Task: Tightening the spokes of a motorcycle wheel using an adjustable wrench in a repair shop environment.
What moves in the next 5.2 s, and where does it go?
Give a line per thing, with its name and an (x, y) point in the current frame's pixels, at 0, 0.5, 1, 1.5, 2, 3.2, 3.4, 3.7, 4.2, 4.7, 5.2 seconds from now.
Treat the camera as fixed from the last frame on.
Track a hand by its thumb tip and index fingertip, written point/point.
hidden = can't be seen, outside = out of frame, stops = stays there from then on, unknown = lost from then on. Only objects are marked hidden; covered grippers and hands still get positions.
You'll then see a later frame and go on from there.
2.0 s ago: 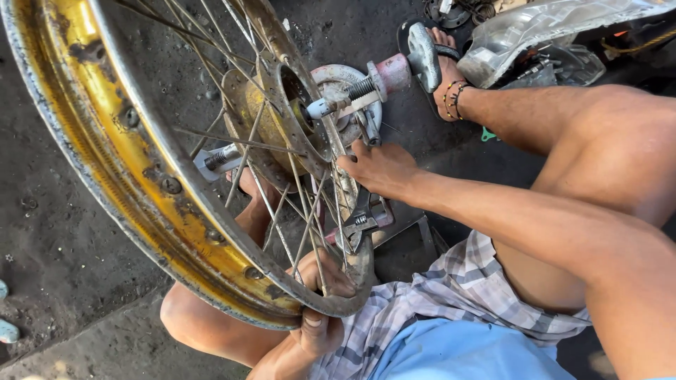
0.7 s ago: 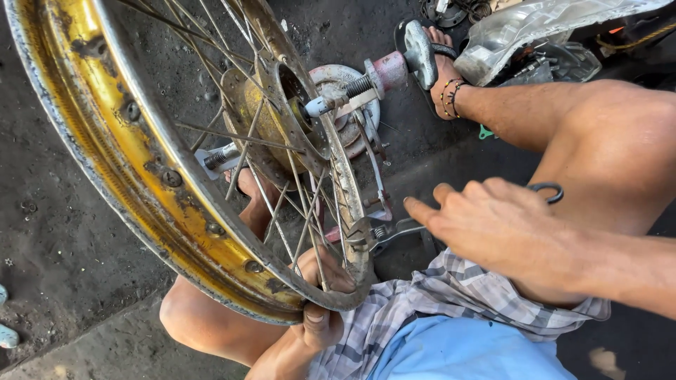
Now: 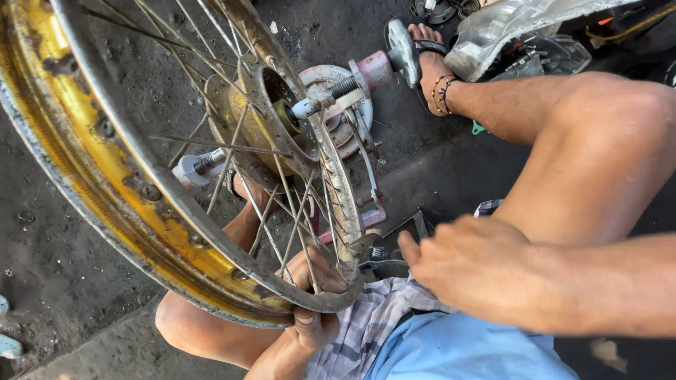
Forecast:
gold spoked motorcycle wheel: (206, 142) (205, 147) (205, 146) (204, 145) (205, 145) (195, 139) (199, 141) (203, 148) (209, 147) (239, 167) (272, 153)
adjustable wrench: (407, 256) (403, 238) (404, 244) (405, 247) (391, 246) (373, 193) (348, 200) (358, 184) (380, 161) (568, 117) (549, 98)
left hand: (303, 310)/(340, 284) (267, 234)/(291, 286) (307, 313)/(337, 289) (304, 312)/(339, 290) (306, 314)/(340, 289) (298, 310)/(334, 287) (295, 312)/(332, 289) (301, 312)/(338, 293) (305, 305)/(343, 285) (306, 317)/(296, 298) (340, 284)/(320, 287)
right hand: (447, 263)/(411, 236) (465, 248)/(397, 215) (461, 250)/(397, 220) (464, 253)/(404, 221) (445, 250)/(392, 222) (373, 155)/(374, 153) (340, 164)/(342, 162) (362, 142)/(363, 146) (386, 133)/(391, 127) (467, 86)/(455, 87) (472, 51)/(455, 76)

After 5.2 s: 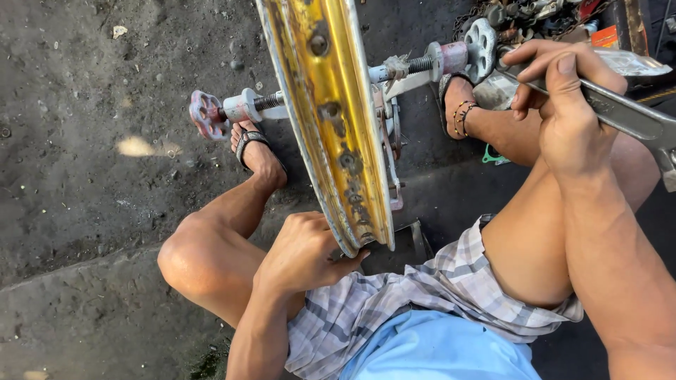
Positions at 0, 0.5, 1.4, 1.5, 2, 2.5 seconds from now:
gold spoked motorcycle wheel: (333, 111) (329, 110) (365, 118) (373, 117) (375, 119) (372, 124)
adjustable wrench: (613, 109) (616, 97) (564, 79) (560, 74) (556, 71) (554, 73)
left hand: (363, 250)/(342, 250) (363, 259)/(366, 242) (349, 231)/(344, 234) (347, 228)/(349, 226) (350, 210)/(352, 208) (367, 269)/(352, 250)
right hand: (562, 54)/(528, 79) (588, 44)/(547, 73) (581, 43)/(549, 70) stops

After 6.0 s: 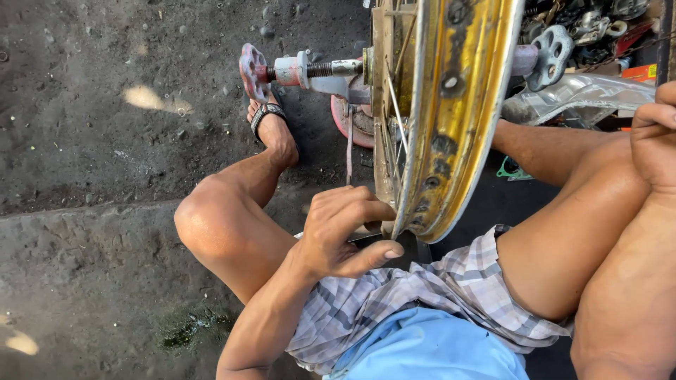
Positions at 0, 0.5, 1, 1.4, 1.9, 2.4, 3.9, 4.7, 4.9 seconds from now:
gold spoked motorcycle wheel: (441, 106) (429, 108) (425, 108) (365, 98) (366, 98) (368, 99) (377, 105) (428, 113) (439, 117)
adjustable wrench: hidden hidden (671, 55) outside outside outside outside outside outside
left hand: (402, 250)/(391, 220) (398, 244)/(381, 236) (377, 230)/(370, 217) (386, 248)/(391, 226) (391, 261)/(395, 215) (391, 248)/(372, 219) (366, 219)/(366, 216) (434, 36)/(370, 52) (438, 130)/(406, 105)

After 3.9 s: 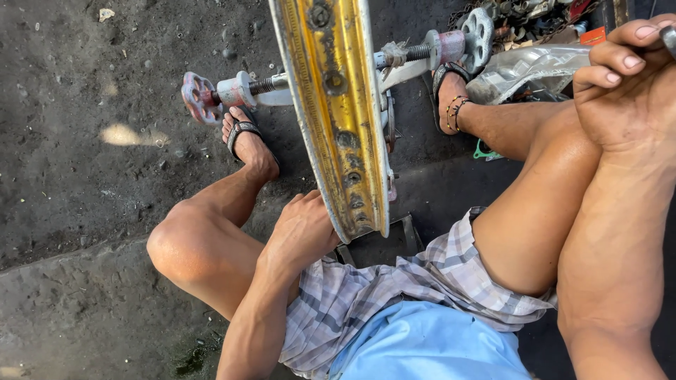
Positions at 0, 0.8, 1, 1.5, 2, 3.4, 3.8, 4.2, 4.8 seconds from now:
gold spoked motorcycle wheel: (338, 106) (364, 108) (380, 110) (371, 95) (371, 95) (371, 95) (371, 95) (371, 95) (367, 83)
adjustable wrench: (669, 38) (638, 24) (625, 30) (593, 42) (604, 50) (603, 50) (605, 50) (605, 50) (589, 54)
left hand: (340, 219)/(340, 216) (281, 42)/(248, 64) (342, 126)/(313, 107) (358, 247)/(356, 240) (378, 250)/(381, 256) (385, 251)/(386, 257) (384, 251)/(384, 258) (391, 245)/(368, 250) (291, 166)/(296, 150)
right hand: (666, 32)/(667, 38) outside/(633, 23) outside/(625, 25) (618, 9)/(594, 32) (622, 13)/(604, 36) (617, 13)/(600, 39) (619, 11)/(602, 38) (619, 12)/(602, 39) (605, 17)/(586, 43)

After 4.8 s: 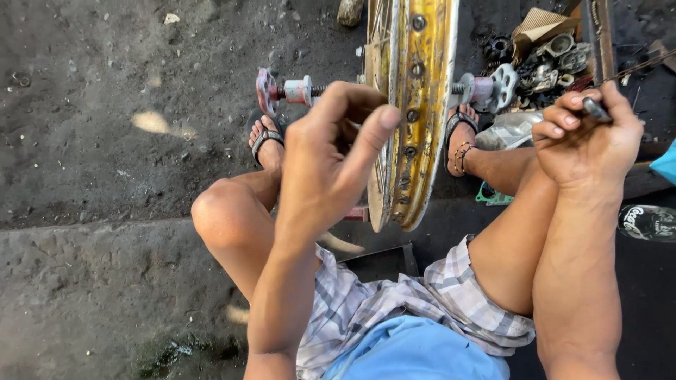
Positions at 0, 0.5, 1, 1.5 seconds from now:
left hand: (394, 119)/(385, 118) (394, 188)/(373, 184) (387, 240)/(392, 210) (378, 237)/(385, 223)

